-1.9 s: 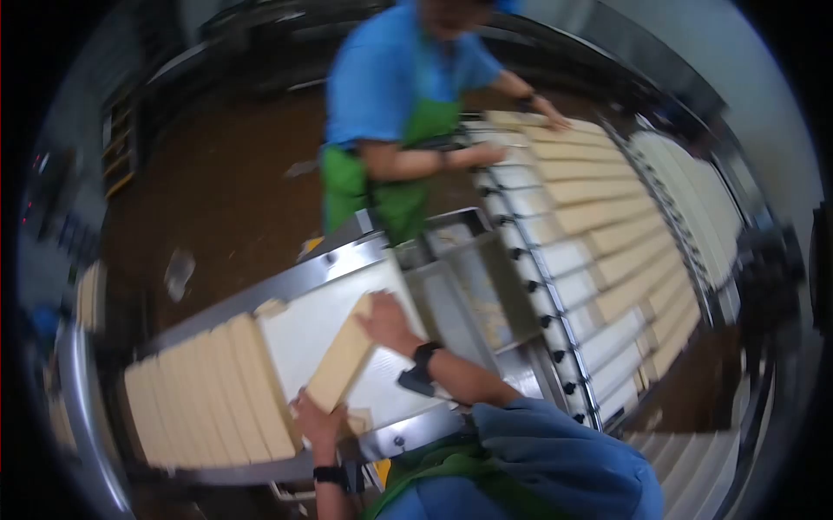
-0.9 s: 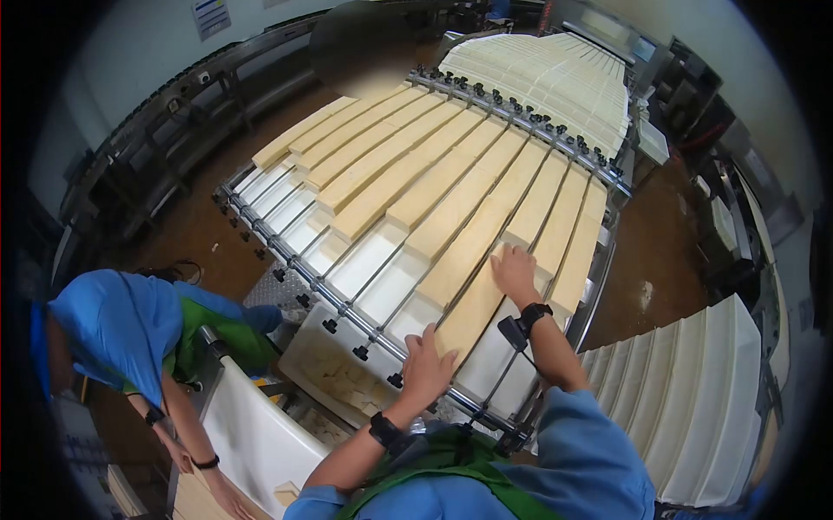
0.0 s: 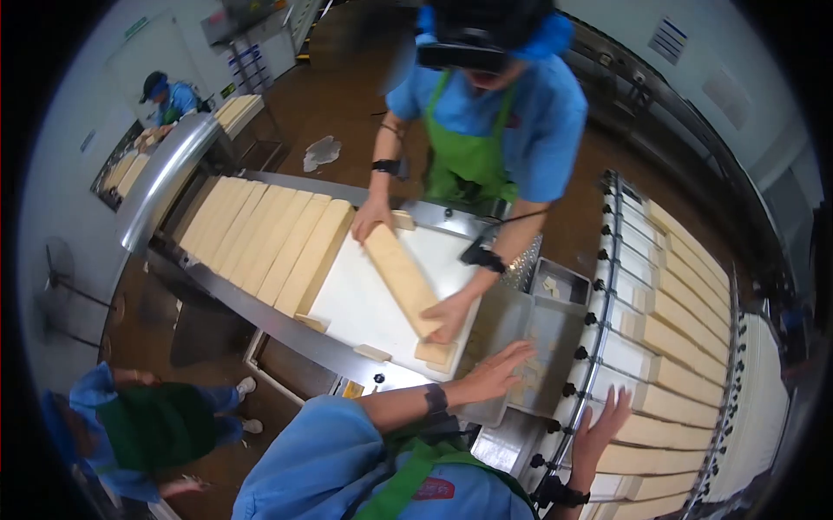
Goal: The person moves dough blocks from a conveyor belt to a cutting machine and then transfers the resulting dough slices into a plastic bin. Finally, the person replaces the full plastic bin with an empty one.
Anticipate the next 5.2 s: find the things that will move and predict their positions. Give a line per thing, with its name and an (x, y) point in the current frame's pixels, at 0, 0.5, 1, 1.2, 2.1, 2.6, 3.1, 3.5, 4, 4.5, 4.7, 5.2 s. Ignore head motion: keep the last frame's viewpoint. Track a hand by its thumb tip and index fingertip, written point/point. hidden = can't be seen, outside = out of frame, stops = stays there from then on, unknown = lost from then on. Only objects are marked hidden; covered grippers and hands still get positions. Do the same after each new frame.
long dough block: (315, 257) (315, 257) (315, 258) (315, 259) (410, 288) (583, 464) (580, 488) (595, 489) (602, 487) (612, 489) stops
left hand: (516, 370)/(531, 348) (297, 316)/(273, 302) (310, 306)/(283, 289) (312, 305)/(284, 288) (366, 309)/(362, 281) (535, 468)/(569, 438) (561, 497)/(576, 473) (570, 493)/(589, 467) (562, 475)/(592, 452) (484, 355)/(478, 350) (425, 331)/(435, 332) (318, 324)/(292, 309)
right hand: (589, 412)/(611, 390) (341, 268)/(340, 246) (336, 223)/(344, 206) (332, 221)/(343, 205) (445, 282)/(474, 280) (629, 476)/(633, 481) (627, 476)/(627, 485) (628, 487)/(642, 489) (568, 485)/(599, 472) (558, 409)/(579, 387) (493, 316)/(488, 306) (364, 249)/(364, 246)

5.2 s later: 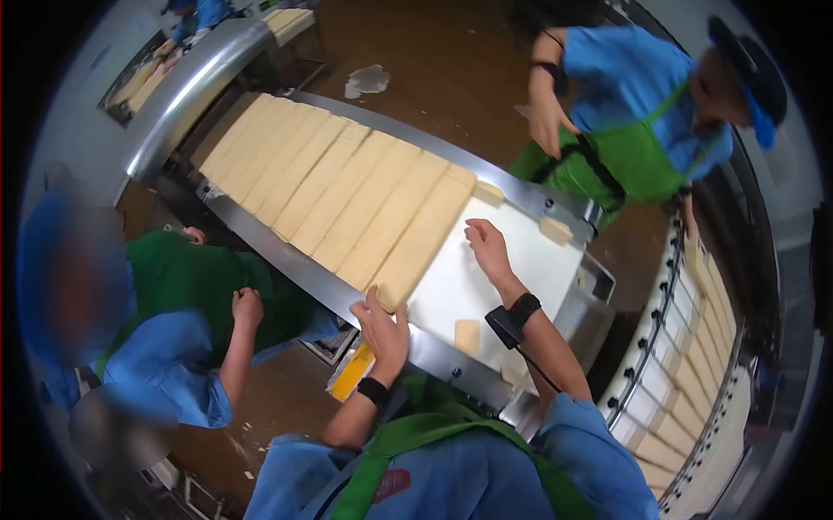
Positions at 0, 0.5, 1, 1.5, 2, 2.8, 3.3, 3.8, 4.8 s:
long dough block: (423, 237) (425, 236) (432, 237) (494, 277) (520, 306) (581, 512) (571, 508) (587, 511) (610, 511)
left hand: (402, 309)/(371, 287) (411, 304)/(380, 275) (418, 305)/(385, 278) (449, 311)/(436, 271) (468, 323)/(469, 286) outside/(577, 497) (555, 518)/(569, 496) (567, 515)/(581, 495) (582, 420)/(604, 395)
right hand: (469, 229)/(465, 222) (454, 191)/(464, 175) (455, 195)/(464, 176) (532, 255)/(553, 250) (561, 306)/(586, 303) (610, 514)/(607, 514) (604, 506)/(611, 507) (615, 519)/(623, 519) (570, 503)/(595, 495)

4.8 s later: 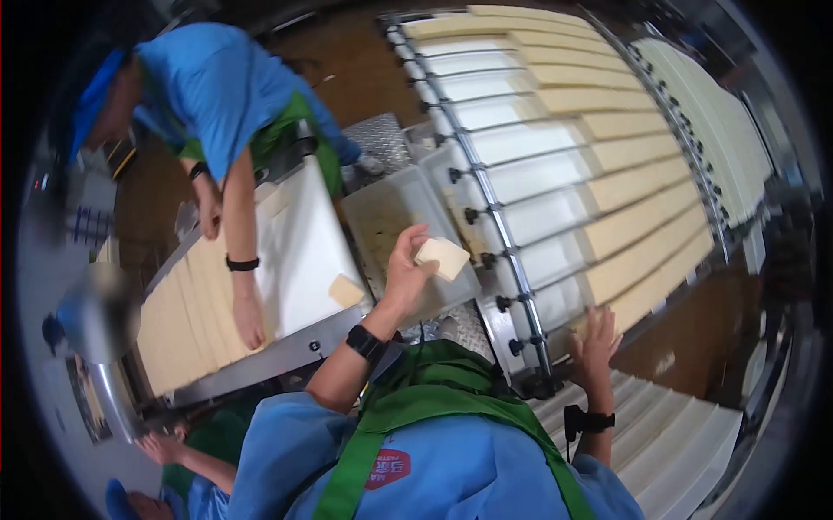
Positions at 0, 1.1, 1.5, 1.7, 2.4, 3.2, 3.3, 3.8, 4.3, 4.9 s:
long dough block: (634, 302) hidden hidden hidden (637, 326) (637, 326) (637, 326) (637, 326) hidden hidden
long dough block: hidden (218, 294) (224, 292) (240, 277) (289, 226) (528, 138) (541, 134) (541, 130) (553, 128) (553, 128)
left hand: (442, 271)/(435, 229) (249, 339)/(223, 341) (249, 334)/(223, 337) (250, 329)/(224, 326) (276, 287)/(251, 272) (494, 156)/(490, 118) (511, 151)/(502, 115) (489, 143)/(482, 106) (326, 234)/(324, 217) (237, 341)/(215, 348)
right hand: (571, 339)/(590, 305) (213, 249)/(207, 233) (215, 248)/(217, 230) (240, 229)/(243, 212) (311, 197)/(329, 167) (556, 126)/(574, 123) (563, 126)/(582, 117) (499, 148)/(513, 120) (370, 177)/(355, 152) (204, 261)/(196, 245)

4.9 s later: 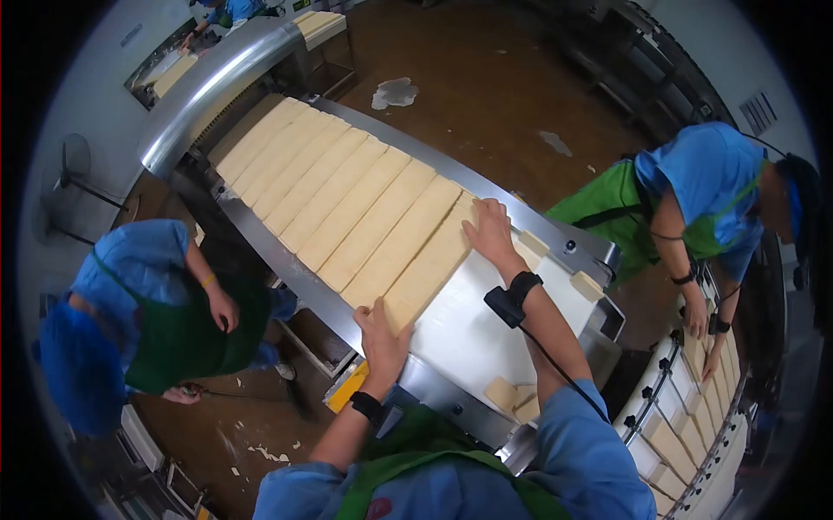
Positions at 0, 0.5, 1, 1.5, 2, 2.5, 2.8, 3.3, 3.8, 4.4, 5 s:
long dough block: (432, 264) (436, 265) (509, 312) (649, 433) (663, 474) (671, 474) (677, 475) hidden hidden hidden hidden
long dough block: hidden hidden hidden hidden hidden (415, 251) (415, 251) (415, 251) (415, 254) (419, 257) (507, 314)
left hand: (407, 328)/(377, 300) (418, 328)/(389, 300) (443, 332)/(443, 294) (574, 409)/(601, 386) (634, 466)/(658, 448) (637, 447)/(658, 431) (637, 435)/(654, 421) (440, 330)/(426, 312) (399, 316)/(366, 290) (405, 315)/(372, 288) (456, 341)/(454, 294)
right hand: (464, 225)/(474, 204) (469, 224)/(486, 213) (537, 301)/(562, 297) (649, 433)/(658, 436) (656, 464)/(660, 470) (633, 454)/(654, 448) (643, 457)/(667, 452) (545, 323)/(553, 302) (451, 210)/(465, 192) (450, 214)/(454, 198) (550, 300)/(574, 295)

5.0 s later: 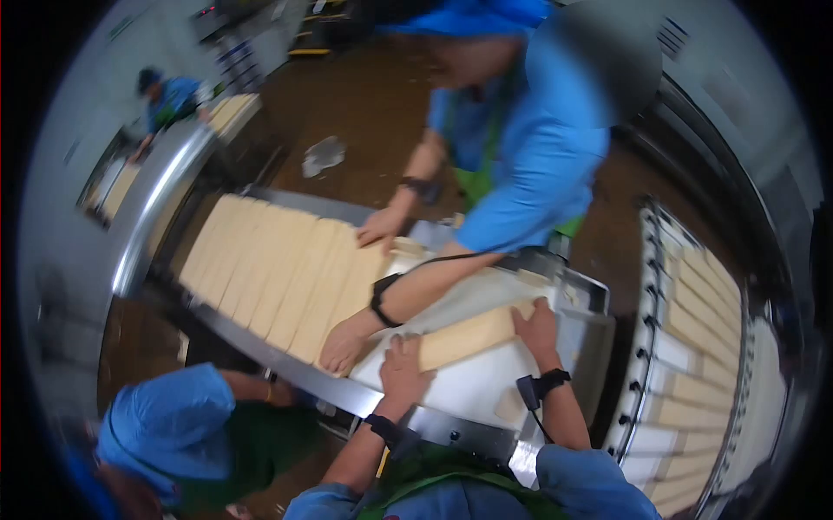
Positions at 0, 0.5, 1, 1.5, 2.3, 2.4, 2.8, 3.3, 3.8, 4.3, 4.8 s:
long dough block: (471, 335) (583, 375) (655, 440) (662, 444) hidden hidden hidden hidden hidden hidden (667, 443)
long dough block: hidden hidden hidden (362, 308) (362, 308) (362, 308) (360, 305) (362, 305) (465, 338) (523, 368) (647, 468)
left hand: (432, 375)/(414, 335) (530, 390)/(538, 361) (647, 454)/(662, 429) (644, 442)/(663, 417) (411, 366)/(399, 353) (367, 370)/(345, 361) (363, 364)/(327, 351) (367, 360)/(332, 344) (415, 370)/(408, 334) (462, 385)/(465, 351) (621, 483)/(648, 456)
right hand: (507, 309)/(530, 295) (621, 376)/(639, 372) (675, 435)/(679, 436) (642, 443)/(663, 430) (537, 349)/(541, 325) (478, 322)/(478, 299) (379, 266)/(387, 243) (377, 265)/(387, 245) (504, 321)/(525, 312) (562, 368)/(586, 359) (674, 466)/(679, 466)

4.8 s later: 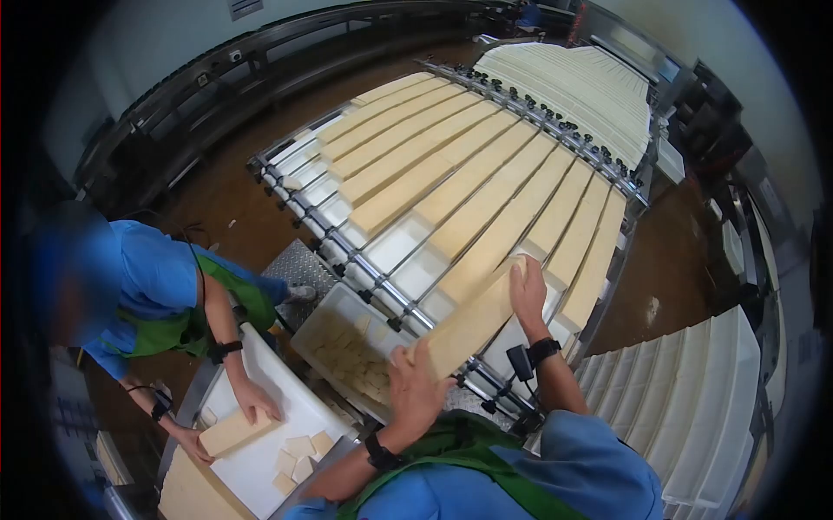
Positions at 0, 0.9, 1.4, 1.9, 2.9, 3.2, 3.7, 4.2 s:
long dough block: (469, 322) (496, 298) stops
long dough block: hidden (219, 484) (219, 484) (216, 482) (242, 442) (253, 440) (385, 356) (521, 338)
left hand: (444, 381)/(423, 339) (434, 351)/(430, 315) (255, 478)/(236, 481) (251, 511)/outside (257, 487)/(231, 485) (267, 480)/(239, 474) (342, 409)/(317, 381) (501, 392)/(483, 356)
right hand: (510, 268)/(521, 255) (467, 348)/(463, 313) (277, 404)/(256, 386) (194, 459)/(184, 447) (224, 404)/(222, 385) (242, 407)/(241, 386) (437, 315)/(450, 297) (546, 277)/(552, 272)

